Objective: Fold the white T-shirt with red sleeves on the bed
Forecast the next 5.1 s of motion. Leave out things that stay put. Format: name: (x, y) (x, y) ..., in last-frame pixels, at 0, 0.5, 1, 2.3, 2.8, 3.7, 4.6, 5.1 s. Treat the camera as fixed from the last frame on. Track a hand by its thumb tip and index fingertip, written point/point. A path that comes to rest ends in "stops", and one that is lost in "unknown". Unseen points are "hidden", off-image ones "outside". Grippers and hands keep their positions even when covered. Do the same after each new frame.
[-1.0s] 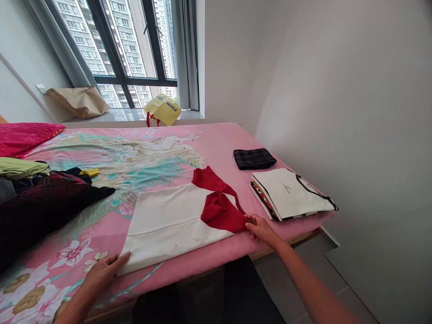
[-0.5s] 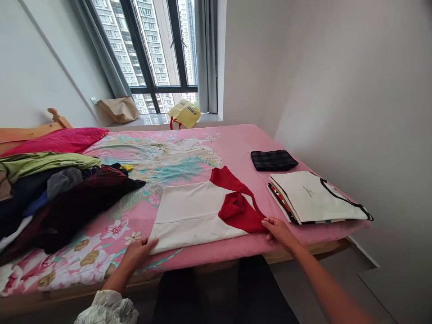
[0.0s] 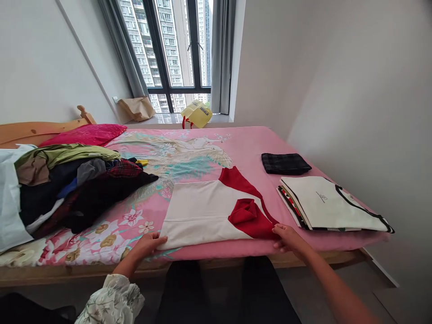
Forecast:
white T-shirt with red sleeves: (214, 212) (215, 212) (214, 211) (215, 207) (218, 207) (217, 204) stops
left hand: (170, 234)/(163, 242) (166, 232)/(162, 227) (188, 238)/(191, 224) (234, 218)/(242, 215) (228, 206)/(227, 207) (242, 197)/(237, 196) (248, 195)/(246, 195) (235, 206)/(229, 203)
right hand: (268, 227)/(272, 229) (267, 227)/(271, 232) (273, 227)/(273, 228) (245, 238)/(240, 225) (245, 237)/(240, 224) (240, 224)/(238, 211) (241, 224)/(239, 213) (243, 222)/(239, 215)

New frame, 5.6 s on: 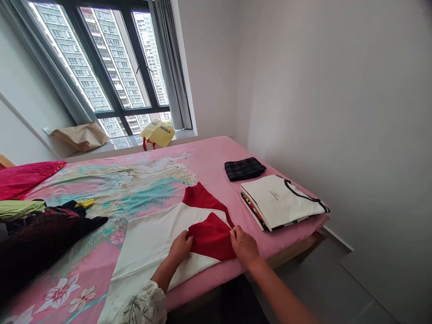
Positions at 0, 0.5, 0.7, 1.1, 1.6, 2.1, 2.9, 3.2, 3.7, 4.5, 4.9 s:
left hand: (194, 236)/(193, 240) (195, 237)/(195, 239) (197, 238)/(197, 238) (193, 243)/(195, 236) (199, 254)/(203, 237) (119, 315)/(122, 296) (119, 287)/(119, 285) (116, 285)/(120, 295) (115, 297)/(112, 309) (164, 282)/(168, 263) (185, 259)/(197, 251)
right hand: (234, 232)/(234, 236) (232, 234)/(234, 237) (227, 232)/(230, 234) (222, 226)/(225, 228) (222, 224)/(219, 221) (248, 248)/(249, 247) (237, 255)/(245, 259) (237, 254)/(244, 259) (238, 250)/(245, 259) (190, 262)/(190, 246) (209, 235)/(202, 231)

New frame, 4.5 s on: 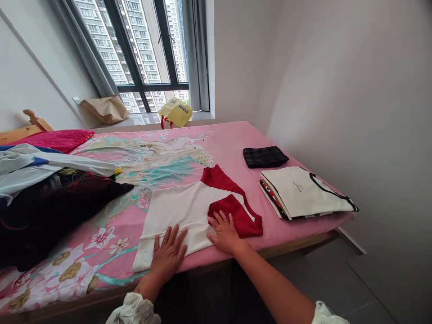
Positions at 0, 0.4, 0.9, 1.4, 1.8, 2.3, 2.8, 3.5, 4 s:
white T-shirt with red sleeves: (197, 217) (195, 216) (196, 215) (197, 212) (198, 210) (190, 214) (195, 229) (194, 231) (193, 217)
left hand: (184, 245)/(187, 230) (206, 229)/(216, 224) (216, 219)/(218, 207) (233, 205)/(237, 198) (232, 207)/(236, 197) unknown
right hand: (209, 233)/(208, 219) (228, 212)/(221, 208) (224, 212)/(225, 200) (242, 187)/(239, 187) (215, 172)/(217, 172) (229, 202)/(224, 201) (234, 225)/(229, 227) (240, 206)/(238, 209) (231, 166)/(228, 169)

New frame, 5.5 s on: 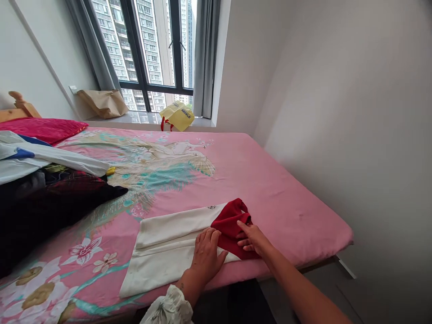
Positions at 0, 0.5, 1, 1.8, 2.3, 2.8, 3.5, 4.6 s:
left hand: (223, 251)/(223, 236) (223, 219)/(226, 219) (216, 236)/(224, 227) (242, 246)/(246, 246) (243, 253)/(247, 249) (190, 232)/(191, 221) (201, 234)/(205, 221) (210, 229)/(211, 218)
right hand: (238, 222)/(239, 228) (239, 217)/(235, 218) (255, 229)/(252, 225) (238, 206)/(240, 211) (238, 202)/(235, 203) (237, 203)/(235, 197) (221, 252)/(220, 242) (240, 207)/(241, 211)

